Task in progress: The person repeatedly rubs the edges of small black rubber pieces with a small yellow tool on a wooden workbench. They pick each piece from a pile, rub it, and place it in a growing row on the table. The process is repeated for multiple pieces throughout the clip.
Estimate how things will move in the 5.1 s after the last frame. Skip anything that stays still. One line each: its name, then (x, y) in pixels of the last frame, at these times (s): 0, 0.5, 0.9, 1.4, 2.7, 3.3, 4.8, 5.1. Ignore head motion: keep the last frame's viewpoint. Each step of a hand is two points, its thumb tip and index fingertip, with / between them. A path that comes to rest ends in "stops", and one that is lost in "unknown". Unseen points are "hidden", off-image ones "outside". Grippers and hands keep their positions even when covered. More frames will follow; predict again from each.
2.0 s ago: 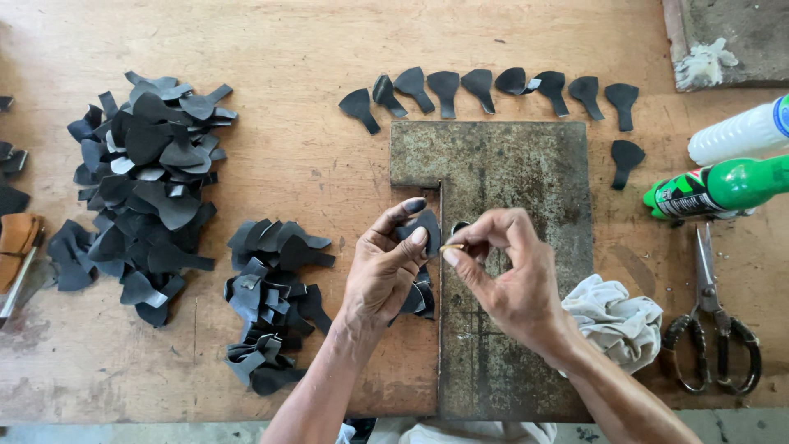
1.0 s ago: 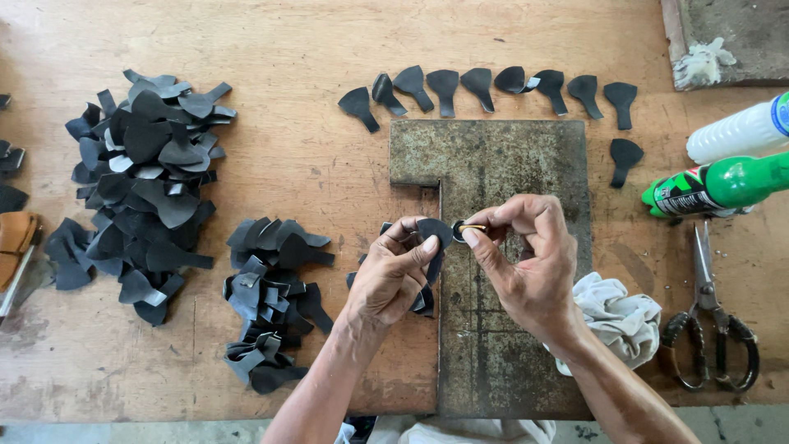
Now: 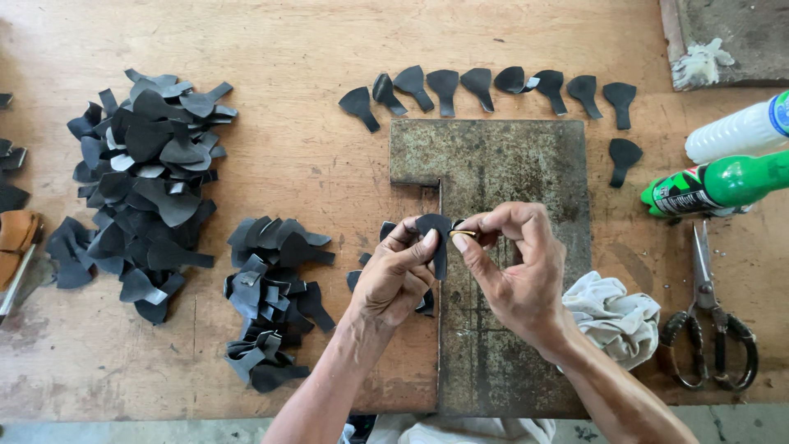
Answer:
small yellow tool: (464, 232) (456, 242) (457, 244) (459, 242) (533, 274) (550, 273) hidden hidden
black rubber piece: (435, 237) (433, 232) (432, 235) (436, 234) (537, 187) (563, 161) (596, 153) (596, 153)
left hand: (426, 235)/(424, 227) (425, 231)/(425, 222) (424, 232)/(422, 223) (427, 231)/(426, 223) (524, 190)/(520, 169) (552, 163)/(547, 148) (423, 283)/(416, 263) (409, 262)/(408, 250)
right hand: (462, 240)/(491, 223) (455, 248)/(482, 230) (457, 252)/(482, 231) (459, 255)/(487, 232) (529, 283)/(557, 269) (546, 280)/(574, 266) (472, 229)/(465, 203) (473, 230)/(466, 206)

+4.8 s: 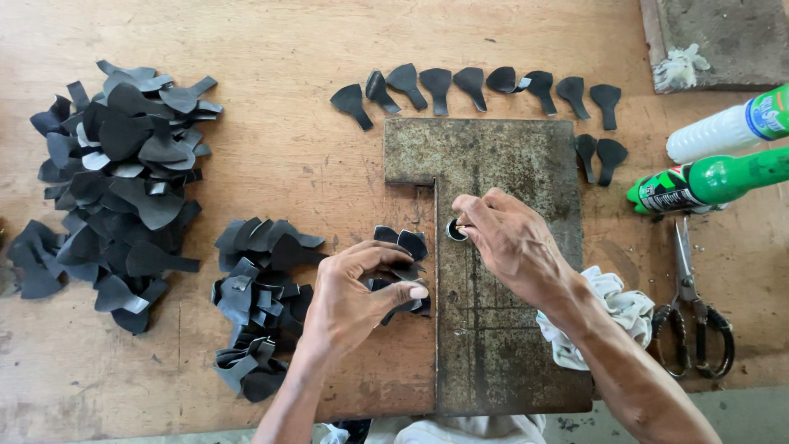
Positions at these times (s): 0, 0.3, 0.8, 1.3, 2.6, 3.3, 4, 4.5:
black rubber piece: (413, 244) (413, 244) (414, 247) (415, 246) (438, 246) (439, 244) stops
left hand: (419, 283)/(410, 263) (403, 262)/(402, 251) (407, 261)/(411, 240) (413, 251)/(415, 229) (424, 246)/(427, 223) stops
right hand: (464, 228)/(457, 202) (465, 229)/(458, 206) (469, 224)/(455, 207) (466, 227)/(455, 208) (463, 222)/(482, 197) (464, 231)/(484, 205) (461, 228)/(484, 208) (451, 233)/(475, 211)

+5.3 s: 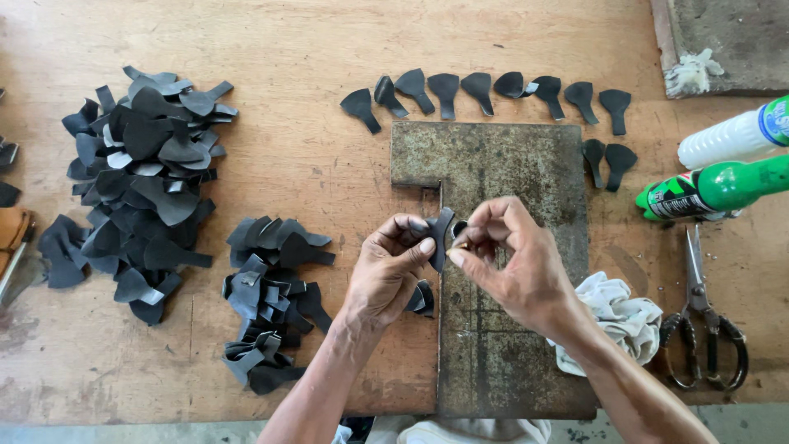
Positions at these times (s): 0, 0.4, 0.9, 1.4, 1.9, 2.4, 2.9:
small yellow tool: (460, 248) (459, 245) (462, 232) (463, 241) (457, 256) hidden hidden
black rubber piece: (439, 239) (437, 240) (437, 234) (433, 232) (428, 232) (418, 237) (416, 242)
right hand: (456, 254)/(476, 227) (456, 250)/(476, 225) (458, 238)/(482, 214) (460, 248)/(485, 229) (458, 263)/(481, 241) (469, 234)/(463, 208) (465, 234)/(460, 213)

